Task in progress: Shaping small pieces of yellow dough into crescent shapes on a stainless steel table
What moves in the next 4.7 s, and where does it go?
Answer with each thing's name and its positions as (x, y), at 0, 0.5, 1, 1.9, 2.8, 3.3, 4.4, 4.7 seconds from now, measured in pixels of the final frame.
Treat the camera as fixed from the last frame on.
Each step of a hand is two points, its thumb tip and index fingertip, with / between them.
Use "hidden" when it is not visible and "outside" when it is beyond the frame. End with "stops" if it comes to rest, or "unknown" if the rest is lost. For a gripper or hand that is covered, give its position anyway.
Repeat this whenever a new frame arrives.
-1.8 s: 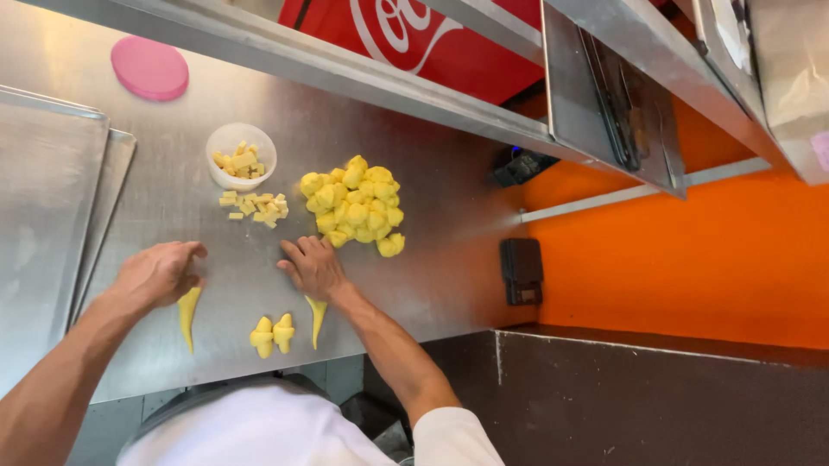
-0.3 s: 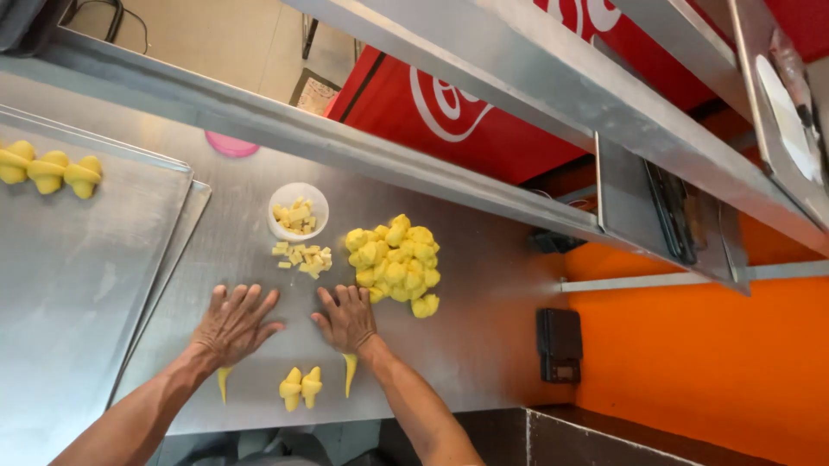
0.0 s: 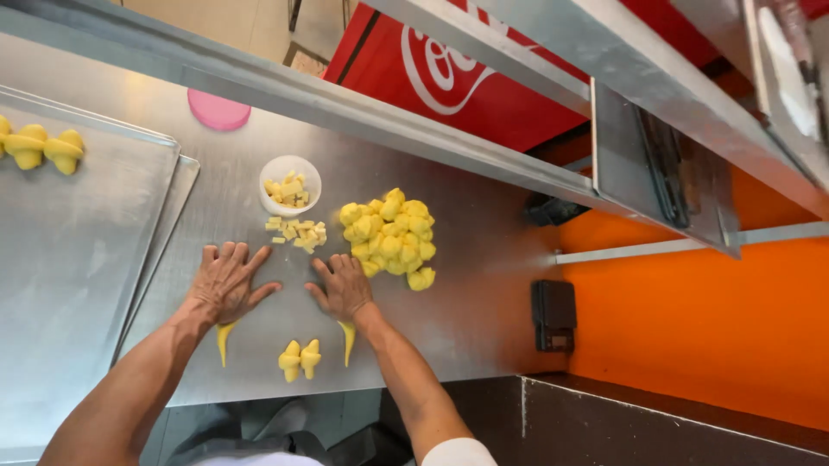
yellow dough piece: (224, 334) (233, 312) (231, 324) (236, 320) (230, 322) (230, 322) (238, 309) (239, 313)
yellow dough piece: (347, 333) (350, 316) (351, 324) (355, 329) (353, 318) (353, 318) (348, 322) (354, 325)
small pale cheese piece: hidden hidden hidden hidden (305, 265) (356, 304) hidden hidden
left hand: (277, 288)/(267, 250) (237, 332)/(211, 326) (227, 340)/(220, 340) (226, 402)/(218, 366) (273, 260)/(277, 245) (248, 279)/(242, 256) (240, 289)/(241, 288) (255, 339)/(244, 313)
right hand: (308, 286)/(314, 262) (340, 371)/(357, 371) (347, 369)/(354, 367) (338, 411)/(351, 385) (301, 270)/(314, 272) (357, 306)/(363, 311) (351, 312)/(354, 312) (350, 346)/(343, 332)

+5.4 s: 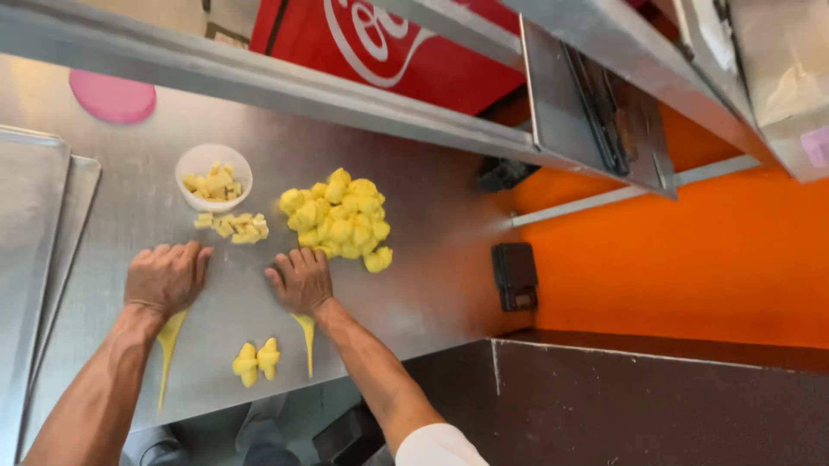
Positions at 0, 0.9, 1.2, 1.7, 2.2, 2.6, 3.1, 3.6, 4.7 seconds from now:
yellow dough piece: (170, 331) (171, 338) (166, 342) (164, 329) (168, 312) (160, 318) (158, 326) (158, 326) (158, 337)
yellow dough piece: (306, 325) (306, 323) (306, 329) (295, 319) (298, 312) (302, 341) (303, 360) stops
left hand: (206, 248)/(190, 266) (215, 260)/(199, 276) (217, 267)/(191, 283) (202, 252)/(192, 269) (162, 316)/(166, 288) (158, 322)/(145, 290) (117, 418)/(98, 402) (106, 366)/(101, 351) (153, 342)/(149, 323)
right hand: (269, 271)/(282, 267) (265, 271)/(280, 279) (264, 275)/(283, 283) (266, 264)/(281, 278) (301, 317)/(300, 295) (315, 347)/(315, 341) (307, 373)/(315, 360) (152, 393)/(181, 376) (172, 454)/(168, 441)

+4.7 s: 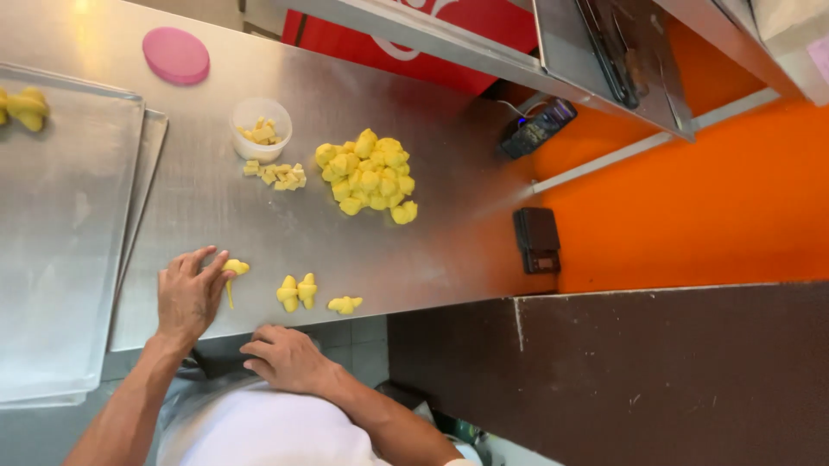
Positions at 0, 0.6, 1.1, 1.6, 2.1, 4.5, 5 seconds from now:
yellow dough piece: (234, 269) (249, 299) (254, 298) (259, 283) (273, 292) hidden hidden
yellow dough piece: (345, 304) (354, 301) (352, 303) (335, 284) (327, 284) hidden hidden
yellow dough piece: (400, 215) (400, 215) (400, 215) (400, 215) (400, 215) (400, 215) (376, 243)
yellow dough piece: hidden hidden hidden hidden hidden (407, 204) (392, 241)
left hand: (230, 273)/(227, 257) (245, 334)/(237, 323) (250, 315)/(256, 290) (263, 282)/(259, 272) (281, 289)/(269, 283) (276, 198)/(270, 176) (365, 255)/(372, 234)
right hand: (248, 362)/(245, 350) (370, 301)/(368, 291) (344, 314)/(359, 297) (339, 278)/(343, 270) (325, 282)/(331, 272) (396, 236)/(404, 227) (393, 241)/(396, 237)

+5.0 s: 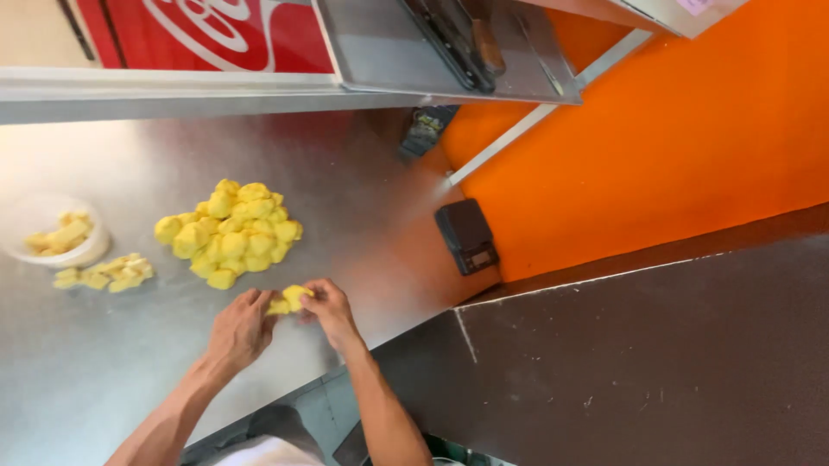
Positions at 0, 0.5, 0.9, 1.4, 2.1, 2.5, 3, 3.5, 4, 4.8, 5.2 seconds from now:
yellow dough piece: (278, 306) (68, 415) hidden hidden hidden hidden (120, 380) (132, 405) (117, 448) (118, 414) (129, 427)
yellow dough piece: (297, 298) (212, 360) hidden hidden hidden hidden hidden hidden (196, 419) (198, 399) (194, 399)
left hand: (269, 323)/(270, 298) (98, 410)/(103, 392) (114, 359)/(91, 377) (123, 365)/(98, 381) (131, 447)/(103, 437) outside/(124, 444) (128, 330)/(79, 305) (145, 372)/(110, 341) (139, 454)/(120, 408) (113, 397)/(91, 354) (129, 418)/(102, 379)
right hand: (299, 296)/(303, 289) (213, 368)/(211, 353) (143, 368)/(187, 362) (151, 358)/(190, 357) (201, 410)/(215, 403) (186, 456)/(197, 429) (141, 352)/(164, 307) (158, 406)/(165, 355) (196, 443)/(187, 396) (189, 400)/(175, 356) (196, 403)/(186, 361)

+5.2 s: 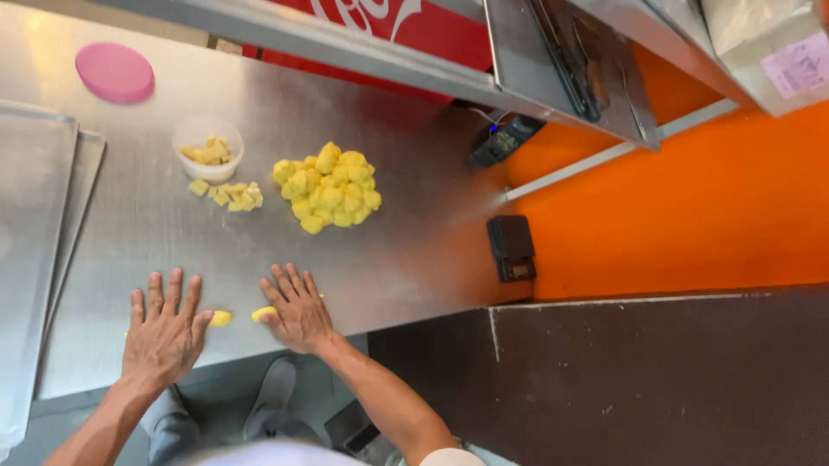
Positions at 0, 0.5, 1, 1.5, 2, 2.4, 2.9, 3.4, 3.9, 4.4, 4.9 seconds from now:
yellow dough piece: (215, 320) (184, 301) (174, 261) (130, 294) (165, 277) (157, 287) (174, 289) (158, 296) (159, 293) (169, 282) (168, 281)
yellow dough piece: (264, 315) (256, 312) (259, 289) (303, 291) (268, 279) (263, 288) (262, 292) (263, 287) (259, 276) (267, 284) (269, 292)
left hand: (209, 317)/(195, 277) (171, 271)/(159, 237) (175, 287)/(148, 255) (199, 272)/(200, 242) (157, 257)/(167, 234) (158, 263)/(169, 264) (177, 265)/(174, 252) (209, 240)/(193, 219) (206, 235)/(192, 220) (181, 315)/(159, 315) (179, 339)/(163, 322)
right hand: (266, 318)/(264, 280) (253, 301)/(242, 265) (266, 277)/(269, 253) (255, 313)/(239, 301) (273, 259)/(259, 245) (267, 267)/(268, 270) (205, 254)/(223, 232) (214, 239)/(231, 223) (257, 219)/(253, 221) (265, 316)/(285, 323) (261, 332)/(296, 332)

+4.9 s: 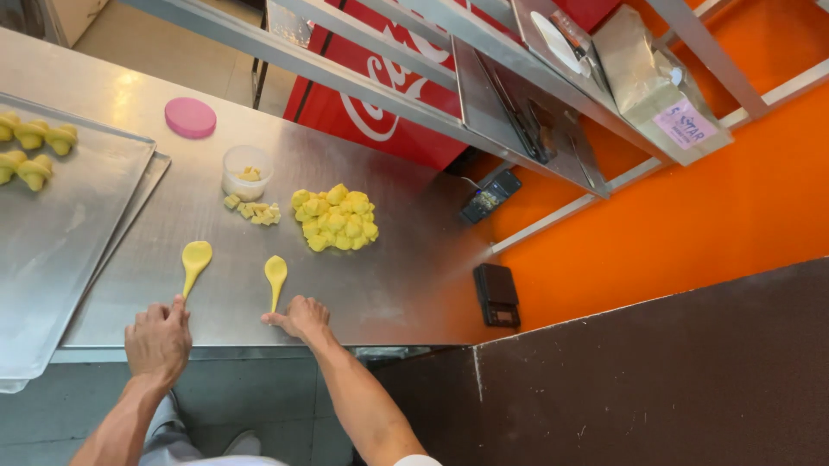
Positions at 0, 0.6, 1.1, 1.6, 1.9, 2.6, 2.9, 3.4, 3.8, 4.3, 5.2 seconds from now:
yellow dough piece: (194, 261) (193, 260) (192, 265) (187, 260) (187, 260) (187, 260) (187, 260) (187, 260) (194, 280) (191, 251) (190, 273)
yellow dough piece: (276, 274) (272, 272) (256, 259) (256, 259) (256, 259) (256, 259) (256, 259) (256, 259) (265, 276) (262, 249) (261, 250)
small pale cheese piece: (232, 202) (232, 202) (232, 202) (226, 211) (211, 192) (260, 281) (232, 296) (182, 258) hidden hidden hidden
small pale cheese piece: hidden hidden hidden hidden hidden (267, 281) (264, 300) (272, 266) hidden hidden hidden
left hand: (189, 317)/(179, 301) (189, 344)/(177, 313) (201, 323)/(195, 319) (228, 219)/(231, 211) (218, 199)/(222, 195) (263, 289)/(261, 278) (232, 300)/(238, 282) (193, 265)/(191, 252) (198, 270)/(199, 260) (208, 283)/(199, 262) (236, 228)/(224, 228)
right hand: (261, 317)/(291, 326) (254, 351)/(267, 326) (228, 223)/(229, 210) (256, 245)/(254, 243) (248, 229)/(248, 225) (266, 283)/(268, 275) (265, 297)/(264, 293) (276, 270)/(276, 267) (274, 282)/(269, 270) (269, 291)/(263, 278) (241, 233)/(253, 235)

